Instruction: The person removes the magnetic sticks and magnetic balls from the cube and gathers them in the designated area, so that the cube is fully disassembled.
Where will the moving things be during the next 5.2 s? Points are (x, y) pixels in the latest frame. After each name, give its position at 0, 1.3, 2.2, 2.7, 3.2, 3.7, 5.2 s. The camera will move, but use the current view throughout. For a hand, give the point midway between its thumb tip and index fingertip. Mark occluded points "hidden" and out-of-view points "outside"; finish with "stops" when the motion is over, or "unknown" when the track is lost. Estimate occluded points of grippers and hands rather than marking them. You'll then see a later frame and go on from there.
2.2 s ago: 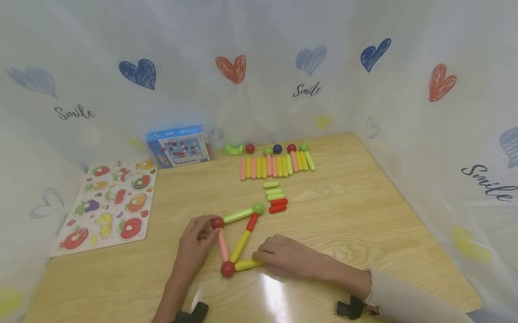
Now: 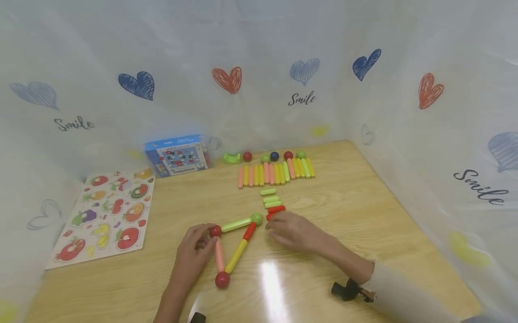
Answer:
red magnetic ball: (222, 280) (244, 258) (305, 161) (312, 151) (313, 153) (311, 153) (307, 151)
long yellow magnetic stick: (236, 257) (240, 234) stops
short red magnetic stick: (249, 231) (231, 213) stops
green magnetic ball: (257, 219) (227, 202) stops
long light green magnetic stick: (236, 225) (217, 220) stops
red magnetic ball: (215, 231) (206, 239) stops
right hand: (268, 233) (242, 265) (301, 162) (310, 149) (312, 150) (313, 151) (303, 156)

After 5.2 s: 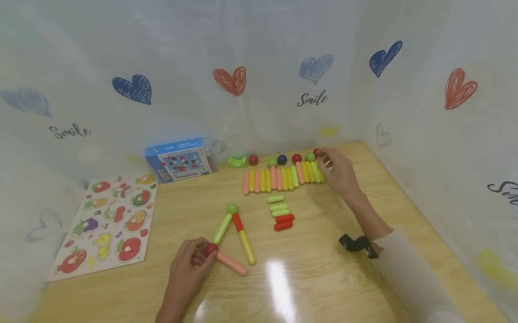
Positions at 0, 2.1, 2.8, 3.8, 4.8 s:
long pink magnetic stick: (231, 263) hidden (325, 172) stops
long yellow magnetic stick: (247, 248) (247, 248) (254, 242) (332, 171) (330, 171)

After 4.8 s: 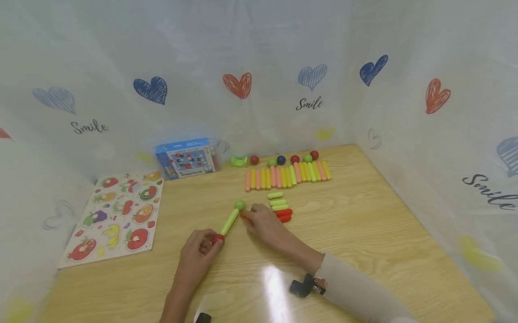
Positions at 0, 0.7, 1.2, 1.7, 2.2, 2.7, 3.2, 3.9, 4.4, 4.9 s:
short red magnetic stick: (245, 216) (282, 225) stops
green magnetic ball: (240, 205) (239, 204) (257, 224) (257, 234) (300, 180) (328, 151) stops
long light green magnetic stick: (230, 222) (229, 221) (237, 232) (238, 237) (239, 235) (244, 233) (245, 230) (237, 237) (246, 249) (334, 228)
right hand: (241, 220) (281, 227) (258, 228) (251, 237) (296, 180) (324, 151) (320, 145) (242, 240) (252, 254) (337, 233)

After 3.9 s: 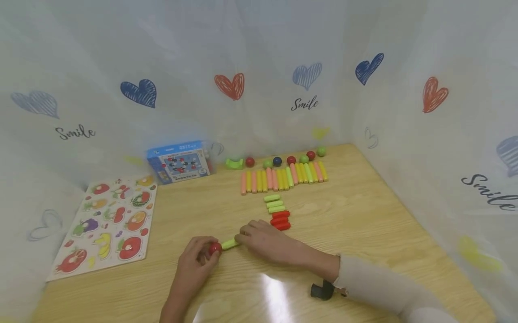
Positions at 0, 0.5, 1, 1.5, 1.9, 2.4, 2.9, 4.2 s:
long light green magnetic stick: (232, 243) (242, 256) (332, 231) (340, 179) (328, 169) stops
red magnetic ball: (215, 249) (215, 248) (215, 248) (215, 249) (215, 249) (236, 239) (263, 239) (328, 169)
left hand: (214, 249) (214, 249) (214, 249) (213, 250) (214, 250) (234, 242) (261, 243) (229, 246)
right hand: (239, 245) (248, 260) (335, 235) (341, 182) (331, 173) (292, 217) (262, 246) (326, 171)

